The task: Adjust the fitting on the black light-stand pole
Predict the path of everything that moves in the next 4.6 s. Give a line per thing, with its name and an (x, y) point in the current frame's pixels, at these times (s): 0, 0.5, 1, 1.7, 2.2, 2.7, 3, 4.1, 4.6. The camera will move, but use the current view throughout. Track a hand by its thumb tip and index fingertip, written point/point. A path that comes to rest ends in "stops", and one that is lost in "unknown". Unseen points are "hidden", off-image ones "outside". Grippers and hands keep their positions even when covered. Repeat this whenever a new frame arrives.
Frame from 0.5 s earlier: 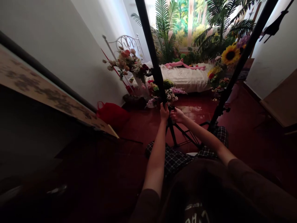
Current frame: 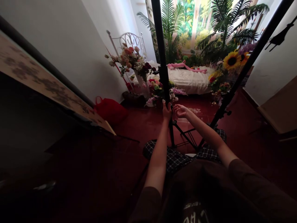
left hand: (169, 102)/(169, 102) (170, 102)/(169, 103) (170, 102)/(168, 101) (170, 102)/(168, 100) (169, 103)/(168, 102) (169, 102)/(168, 102) (170, 102)/(168, 102) (214, 112)/(215, 109) unknown

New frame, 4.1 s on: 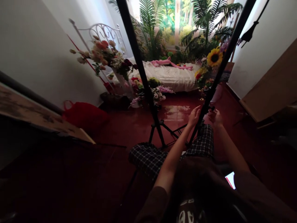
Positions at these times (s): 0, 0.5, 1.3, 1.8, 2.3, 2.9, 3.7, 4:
black telescoping light-stand pole: (230, 48) (230, 48) (230, 48) (229, 45) (230, 43) (232, 41) stops
right hand: (216, 108)/(210, 111) (212, 105)/(213, 109) (203, 101)/(206, 98) (202, 93)/(205, 91) unknown

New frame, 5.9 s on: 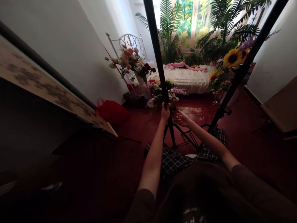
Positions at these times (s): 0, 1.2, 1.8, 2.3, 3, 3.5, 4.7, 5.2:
black telescoping light-stand pole: (157, 48) (156, 52) (156, 45) (156, 43) (155, 41) stops
right hand: (180, 109)/(179, 114) (156, 102)/(160, 97) (158, 90)/(160, 91) unknown

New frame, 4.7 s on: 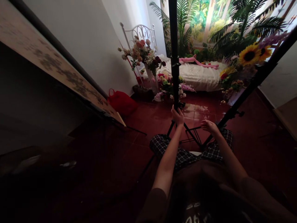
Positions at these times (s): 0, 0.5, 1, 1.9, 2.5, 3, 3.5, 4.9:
black telescoping light-stand pole: (282, 50) (282, 50) (282, 50) (282, 50) (282, 50) (295, 40) (278, 52) (283, 48)
left hand: (178, 107)/(175, 105) (225, 113)/(224, 109) (235, 108)/(234, 106) (234, 108)/(234, 106) (236, 108)/(234, 107) (235, 108)/(234, 106) (232, 109)/(232, 107) (236, 108)/(233, 107)
right hand: (205, 121)/(203, 121) (241, 120)/(240, 121) (242, 112)/(248, 117) (239, 114)/(238, 116) (243, 88)/(258, 76) (237, 90)/(248, 76) (231, 100)/(238, 93) (242, 115)/(237, 110)

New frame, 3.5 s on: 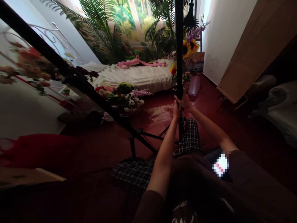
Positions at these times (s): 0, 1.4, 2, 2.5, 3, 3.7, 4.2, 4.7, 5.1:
black telescoping light-stand pole: (35, 42) (35, 42) (35, 42) (35, 42) (35, 42) (35, 42) (35, 42) (35, 42) (41, 32)
left hand: (181, 103)/(180, 100) (182, 101)/(180, 100) (182, 101)/(181, 100) (171, 108)/(172, 108) unknown
right hand: (175, 95)/(178, 87) (189, 105)/(185, 102) (186, 107)/(185, 98) (187, 104)/(190, 102) (155, 119)/(159, 126) (126, 116)/(134, 120) (123, 118)/(130, 117) (114, 115)/(116, 106) (65, 82)/(72, 74)

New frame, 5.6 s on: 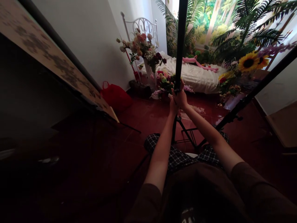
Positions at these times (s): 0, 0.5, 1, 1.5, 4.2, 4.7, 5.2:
black telescoping light-stand pole: (278, 68) (278, 68) (278, 68) (278, 68) (282, 50) (286, 46) (285, 45)
right hand: (172, 90)/(174, 84) (175, 95)/(174, 87) (185, 110)/(182, 103) (183, 103)/(184, 99) (243, 87)/(249, 81) (246, 91)/(258, 81) (240, 115)/(240, 114)

